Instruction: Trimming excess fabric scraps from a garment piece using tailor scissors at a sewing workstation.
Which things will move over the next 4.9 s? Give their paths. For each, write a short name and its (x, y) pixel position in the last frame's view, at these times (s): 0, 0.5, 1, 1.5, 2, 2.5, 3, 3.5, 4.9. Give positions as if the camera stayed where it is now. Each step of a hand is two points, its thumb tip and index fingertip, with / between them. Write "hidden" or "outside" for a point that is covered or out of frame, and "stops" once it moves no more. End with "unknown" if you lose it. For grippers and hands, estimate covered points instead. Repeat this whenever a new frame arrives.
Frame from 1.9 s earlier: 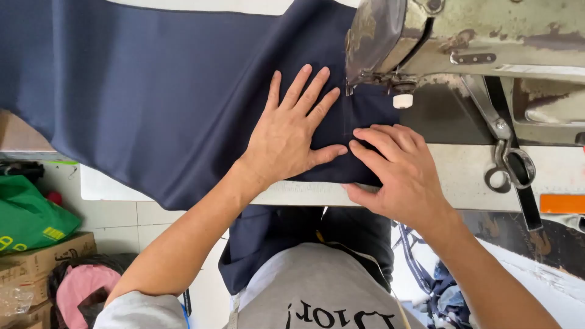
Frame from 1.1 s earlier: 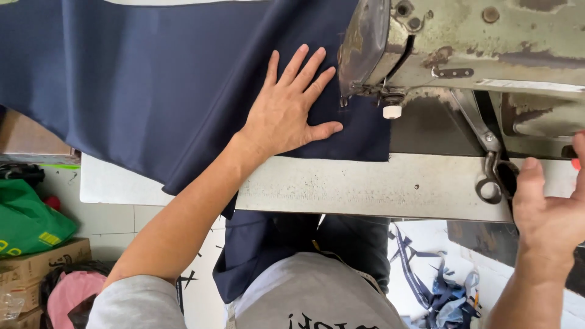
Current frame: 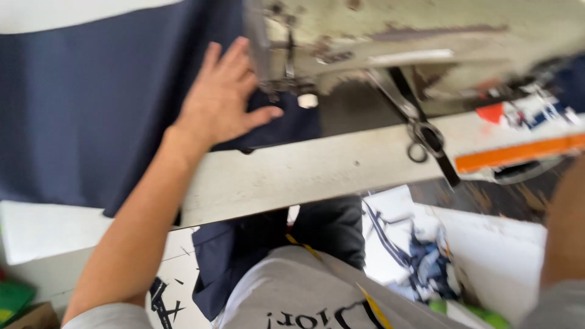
large navy garment panel: (128, 110) (52, 138) (57, 177) (52, 177) (42, 177) (45, 182) (59, 197) (67, 184) (22, 201)
metal tailor scissors: (413, 117) (400, 128) (275, 196) (297, 179) (273, 213) (263, 218) (280, 217) (270, 205) (283, 205)
left hand: (277, 113)/(267, 67) (216, 144)/(190, 91) (231, 184)/(204, 127) (233, 181)/(214, 138) (192, 165)/(192, 169) (197, 166)/(196, 174) (217, 175)/(205, 164) (215, 130)/(213, 140) (188, 208)/(187, 191)
right hand: (481, 142)/(495, 114) (412, 166)/(410, 132) (288, 223)/(272, 196) (318, 220)/(301, 180) (295, 235)/(267, 208) (287, 243)/(267, 214) (300, 239)/(279, 212) (298, 220)/(267, 205) (304, 226)/(285, 203)

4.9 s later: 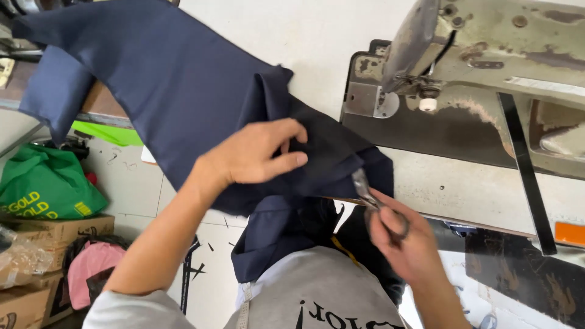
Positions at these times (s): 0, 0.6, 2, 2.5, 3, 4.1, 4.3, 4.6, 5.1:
large navy garment panel: (201, 105) (198, 118) (193, 96) (213, 103) (232, 113) (237, 118) (242, 114) (238, 114) (240, 97)
metal tailor scissors: (365, 193) (348, 207) (514, 145) stops
left hand: (302, 156)/(300, 146) (292, 144)/(290, 151) (280, 161)/(275, 161) (349, 75)/(349, 67) (364, 173)/(369, 140) (377, 130)/(378, 116) (380, 125)/(391, 101) (381, 123)/(388, 106) (455, 219)/(467, 201)
right hand: (385, 215)/(369, 191) (367, 226)/(350, 205) (386, 110)/(391, 110) (446, 102)/(449, 109) (398, 118)/(395, 118) (392, 97)/(418, 90) (399, 107)/(402, 114) (402, 105)/(424, 117) outside

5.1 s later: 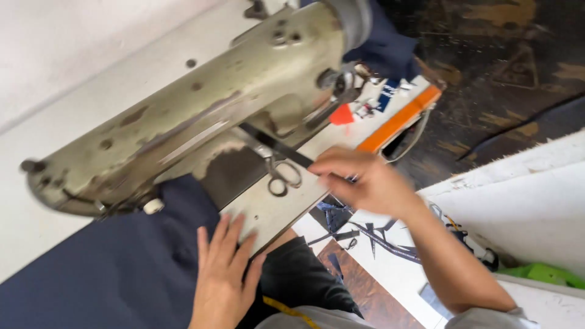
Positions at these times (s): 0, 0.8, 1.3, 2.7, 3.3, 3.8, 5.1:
small folded navy fabric piece: hidden hidden hidden hidden (267, 123) (194, 310) outside
loose navy fabric piece: (384, 46) (392, 34) (384, 24) (389, 3) (392, 138) (328, 224) (328, 224)
left hand: (261, 256)/(257, 236) (322, 214)/(315, 173) (321, 216)/(312, 173) (332, 128)/(317, 82) (243, 106)/(230, 109) outside/(153, 309) (164, 310)/(166, 302)
right hand: (318, 183)/(310, 174) (335, 35)/(332, 13) (376, 41)/(354, 46) outside (368, 35)/(351, 30) (196, 308)/(193, 308) (174, 321)/(161, 309)

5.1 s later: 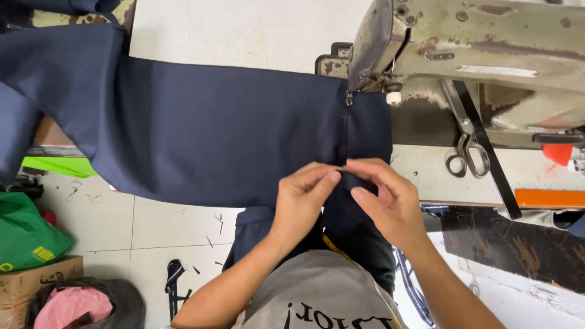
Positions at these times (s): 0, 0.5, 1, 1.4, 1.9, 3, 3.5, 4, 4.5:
large navy garment panel: (206, 133) (206, 133) (193, 168) (187, 172) (187, 173) (190, 154) (188, 160) (176, 179) (175, 176)
small folded navy fabric piece: (346, 196) (354, 144) (350, 137) (349, 131) (348, 133) (347, 140) (345, 137) (337, 136) (337, 135)
left hand: (337, 172)/(343, 168) (339, 112)/(341, 112) (336, 107)/(334, 106) (336, 105)/(334, 104) (335, 103)/(336, 104) (336, 107)/(336, 110) (337, 100)/(335, 105) (333, 96)/(332, 100) (335, 96)/(331, 100)
right hand: (349, 186)/(346, 170) (350, 115)/(346, 112) (353, 118)/(354, 112) (351, 106)/(353, 100) (345, 117)/(356, 104) (329, 152)/(338, 132) (330, 149)/(338, 130) (329, 162)/(335, 140) (329, 163)/(336, 138)

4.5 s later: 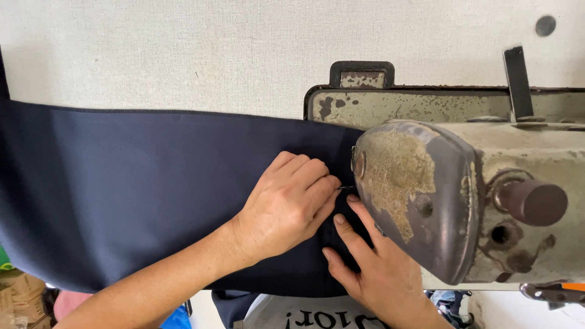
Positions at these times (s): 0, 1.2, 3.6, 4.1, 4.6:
large navy garment panel: (151, 192) (141, 238) (149, 223) (147, 224) (143, 259)
small folded navy fabric piece: (340, 230) (366, 236) (372, 228) (371, 228) (379, 266)
left hand: (338, 185)/(332, 187) (343, 220)/(349, 194) (361, 202)/(359, 149) (360, 203)/(361, 151) (326, 263)/(364, 249)
right hand: (328, 249)/(338, 216) (341, 243)/(354, 213) unknown

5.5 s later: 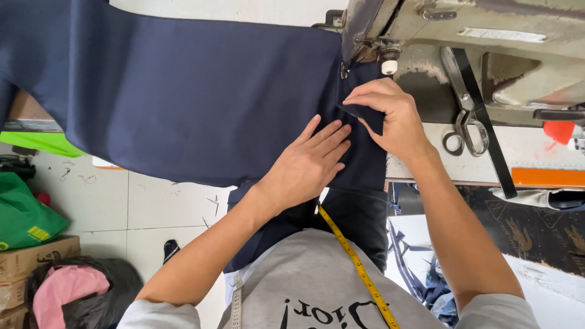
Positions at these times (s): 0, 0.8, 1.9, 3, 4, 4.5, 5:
large navy garment panel: (192, 101) (195, 92) (197, 69) (199, 82) (208, 71) (205, 73) (205, 76)
small folded navy fabric piece: (361, 110) (358, 110) (357, 89) (357, 89) (354, 72) (353, 79) (353, 79)
left hand: (345, 163)/(349, 140) (333, 116)/(336, 100) (337, 93)/(337, 71) (339, 137)/(338, 121) (337, 133)/(338, 112) stops
right hand: (348, 108)/(346, 103) (344, 117)/(348, 115) (359, 103)/(350, 90) (353, 109)/(353, 112) (357, 85)/(355, 83) (354, 94)/(352, 95) (354, 94)/(351, 96)

